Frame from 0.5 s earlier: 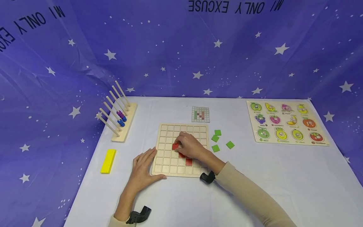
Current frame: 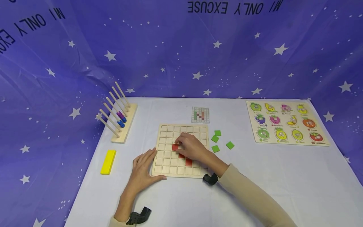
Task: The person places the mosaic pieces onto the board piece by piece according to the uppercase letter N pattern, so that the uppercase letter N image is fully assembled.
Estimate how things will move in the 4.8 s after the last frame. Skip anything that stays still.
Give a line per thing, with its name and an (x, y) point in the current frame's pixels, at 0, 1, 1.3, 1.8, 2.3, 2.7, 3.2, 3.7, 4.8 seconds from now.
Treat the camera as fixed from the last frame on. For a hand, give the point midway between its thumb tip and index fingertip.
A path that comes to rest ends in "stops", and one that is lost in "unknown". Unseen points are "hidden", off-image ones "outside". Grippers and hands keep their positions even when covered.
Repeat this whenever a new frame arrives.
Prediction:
green square mosaic tile: (216, 149) (216, 149) (216, 149) (216, 149) (216, 149) (213, 145) (199, 139) (188, 139) (169, 140)
right hand: (175, 149) (211, 148) (214, 151) (215, 152) (215, 152) (212, 147) (199, 141) (187, 141) (168, 142)

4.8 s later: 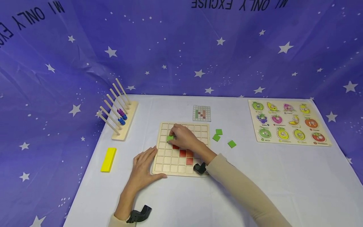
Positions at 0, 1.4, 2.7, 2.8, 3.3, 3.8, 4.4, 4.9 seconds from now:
right hand: (168, 140) (168, 141) (190, 136) (195, 136) (215, 139) stops

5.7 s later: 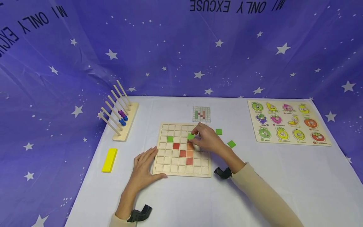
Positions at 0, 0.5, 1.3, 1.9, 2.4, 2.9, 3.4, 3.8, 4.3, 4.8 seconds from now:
green square mosaic tile: (191, 136) (175, 142) (169, 145) stops
right hand: (191, 139) (175, 144) (169, 146) (168, 147) (168, 147) (183, 139) (212, 133) (220, 134) stops

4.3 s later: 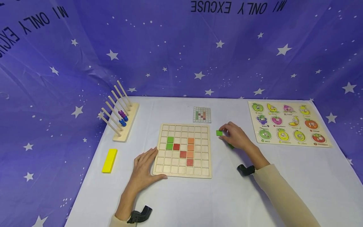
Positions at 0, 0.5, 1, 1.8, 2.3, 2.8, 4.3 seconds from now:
green square mosaic tile: (219, 133) (219, 134) (218, 133) (192, 139) (177, 147) (169, 153) (168, 153)
right hand: (219, 135) (220, 135) (218, 135) (192, 141) (177, 150) (169, 155) (168, 156)

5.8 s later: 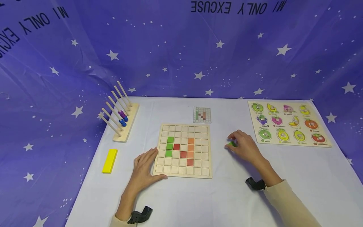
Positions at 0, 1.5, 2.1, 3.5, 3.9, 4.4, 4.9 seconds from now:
green square mosaic tile: (233, 144) (232, 144) (215, 144) (168, 160) (168, 161) (168, 162) hidden
right hand: (226, 143) (231, 146) (214, 146) (166, 162) stops

